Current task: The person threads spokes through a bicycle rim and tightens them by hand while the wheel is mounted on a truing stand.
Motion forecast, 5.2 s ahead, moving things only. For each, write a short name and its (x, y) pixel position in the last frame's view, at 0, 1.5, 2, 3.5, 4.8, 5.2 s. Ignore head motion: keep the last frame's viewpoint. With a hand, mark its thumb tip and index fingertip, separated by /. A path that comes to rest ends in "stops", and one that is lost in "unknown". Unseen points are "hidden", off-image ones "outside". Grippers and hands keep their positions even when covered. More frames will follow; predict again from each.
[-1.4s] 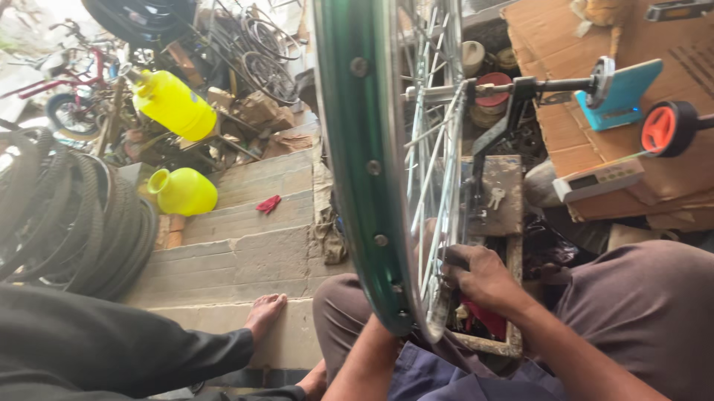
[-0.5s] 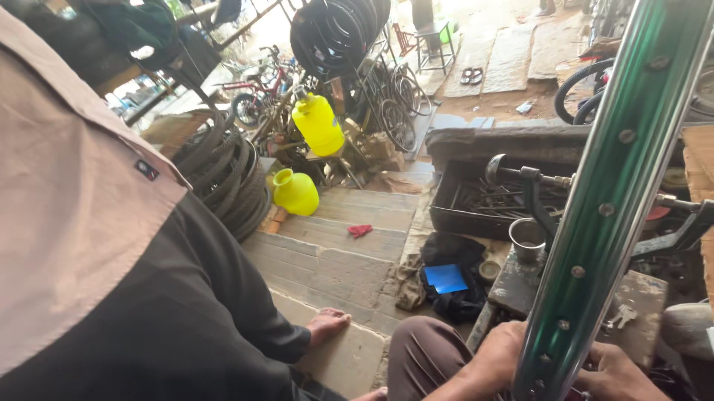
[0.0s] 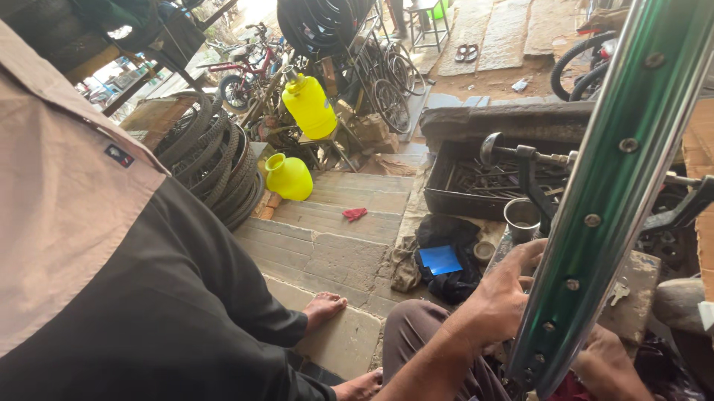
green-rimmed spoked bicycle wheel: (608, 200) (529, 238) (550, 246) (506, 237) (503, 231) (520, 236)
small round metal spoke wrench: hidden (570, 331) (606, 352) hidden hidden hidden
left hand: (567, 306)/(551, 242) (500, 344)/(513, 337) (523, 291)/(527, 289) (527, 339)/(526, 322) (498, 367)/(504, 348) (483, 308)/(488, 297)
right hand: (548, 344)/(550, 331) (576, 326)/(588, 322) (605, 343)/(607, 333) (538, 352)/(532, 334) (548, 300)/(572, 272) (554, 309)/(567, 283)

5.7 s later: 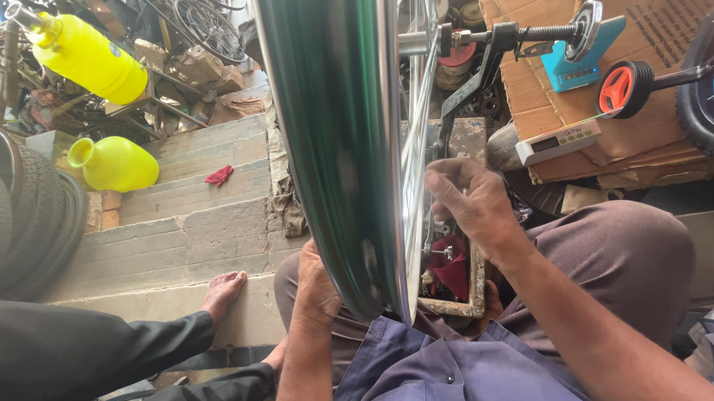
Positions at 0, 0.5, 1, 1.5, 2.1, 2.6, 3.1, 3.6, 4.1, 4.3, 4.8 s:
green-rimmed spoked bicycle wheel: (351, 150) (353, 151) (352, 152) (349, 164) (348, 155) (341, 150) (333, 150) (348, 146) (337, 143) (331, 149) (351, 146)
left hand: (348, 241)/(350, 232) (340, 242)/(343, 230) (341, 243)/(344, 231) (339, 240)/(350, 234) (366, 256)/(370, 240) (395, 258)/(410, 239) (404, 278)/(422, 261) (381, 225)/(389, 202) (404, 254)/(416, 239) (402, 263)/(420, 257) (373, 227)/(380, 209)
right hand: (429, 179)/(429, 172) (423, 191)/(434, 165) (421, 190)/(430, 165) (410, 198)/(411, 175) (415, 182)/(414, 171) (414, 186)/(414, 174) (415, 196)/(412, 179) (415, 182)/(414, 169) (418, 197)/(413, 186) (416, 199)/(413, 190) (417, 195)/(412, 183)

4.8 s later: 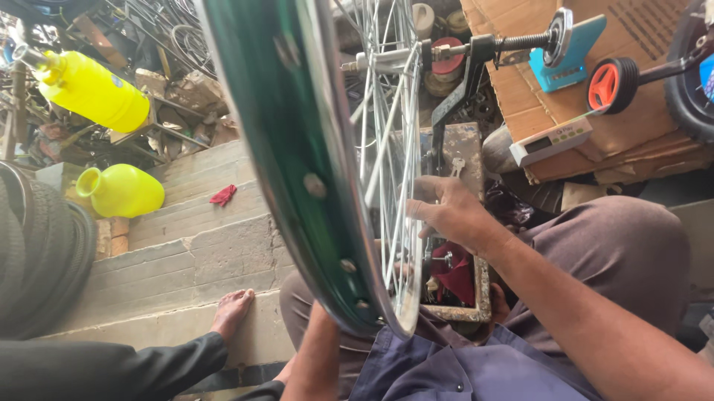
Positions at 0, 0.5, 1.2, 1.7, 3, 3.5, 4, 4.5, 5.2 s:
green-rimmed spoked bicycle wheel: (335, 162) (351, 157) (359, 138) (354, 120) (336, 175) (353, 167) (369, 170) (375, 170) (387, 123)
small round metal spoke wrench: hidden hidden hidden hidden (481, 193) (485, 217) (481, 229) hidden hidden
left hand: (362, 239)/(369, 220) (394, 251)/(394, 230) (384, 256)/(393, 246) (390, 282)/(392, 248) (317, 270)/(305, 259) (386, 327)/(383, 319) (384, 320)/(381, 318) (382, 318)/(379, 317) (250, 293)/(237, 233)
right hand: (403, 204)/(399, 192) (397, 201)/(399, 186) (402, 200)/(399, 188) outside/(595, 79) (484, 203)/(472, 176) (482, 204)/(471, 200) (471, 212)/(463, 211) (466, 217)/(460, 218) (509, 167)/(514, 180)

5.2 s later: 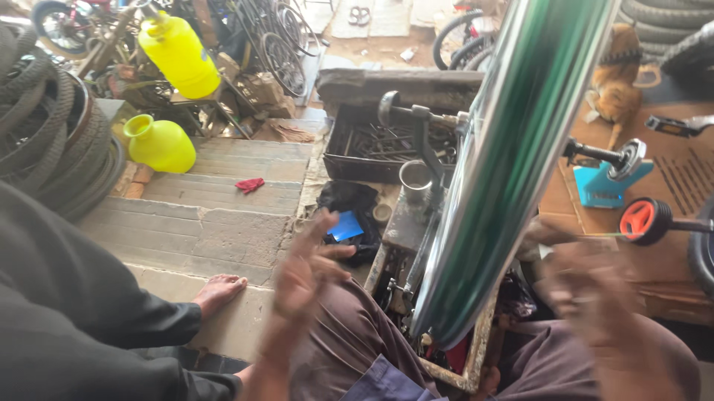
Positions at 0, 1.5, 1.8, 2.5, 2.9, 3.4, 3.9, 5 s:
green-rimmed spoked bicycle wheel: (508, 167) (512, 145) (496, 166) (446, 208) (414, 199) (376, 153) (401, 140) (428, 142)
left hand: (334, 261)/(327, 208) (347, 251)/(340, 246) (346, 256)/(344, 254) (352, 254)/(349, 252) (350, 256)/(349, 255) (346, 271)/(347, 256) (382, 280)/(381, 273) (423, 319)/(429, 301)
right hand: (570, 248)/(567, 262) outside outside (496, 342)/(493, 320) (484, 326)/(492, 316) (458, 298)/(470, 290) (454, 303)/(461, 270) (448, 299)/(446, 280)

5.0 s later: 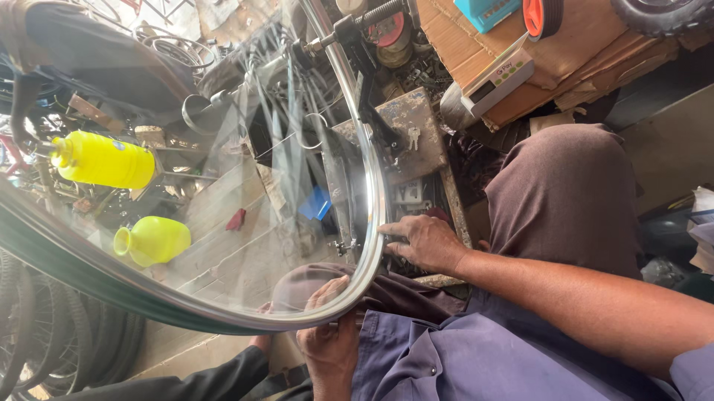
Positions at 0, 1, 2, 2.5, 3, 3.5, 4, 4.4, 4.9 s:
green-rimmed spoked bicycle wheel: (234, 150) (237, 155) (236, 158) (236, 161) (235, 162) (233, 158) (233, 160) stops

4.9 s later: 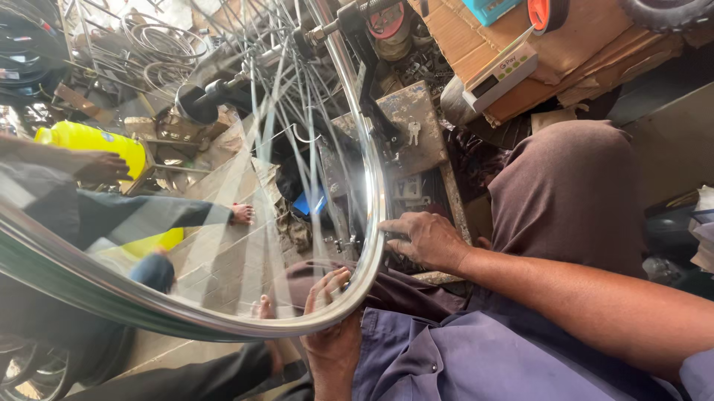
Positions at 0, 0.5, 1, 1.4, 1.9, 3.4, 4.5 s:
left hand: (358, 294)/(345, 276) (357, 294)/(347, 277) (310, 317)/(318, 298) (290, 364)/(259, 311) (282, 331)/(262, 322) (331, 220)/(339, 201) (177, 373)/(234, 320)

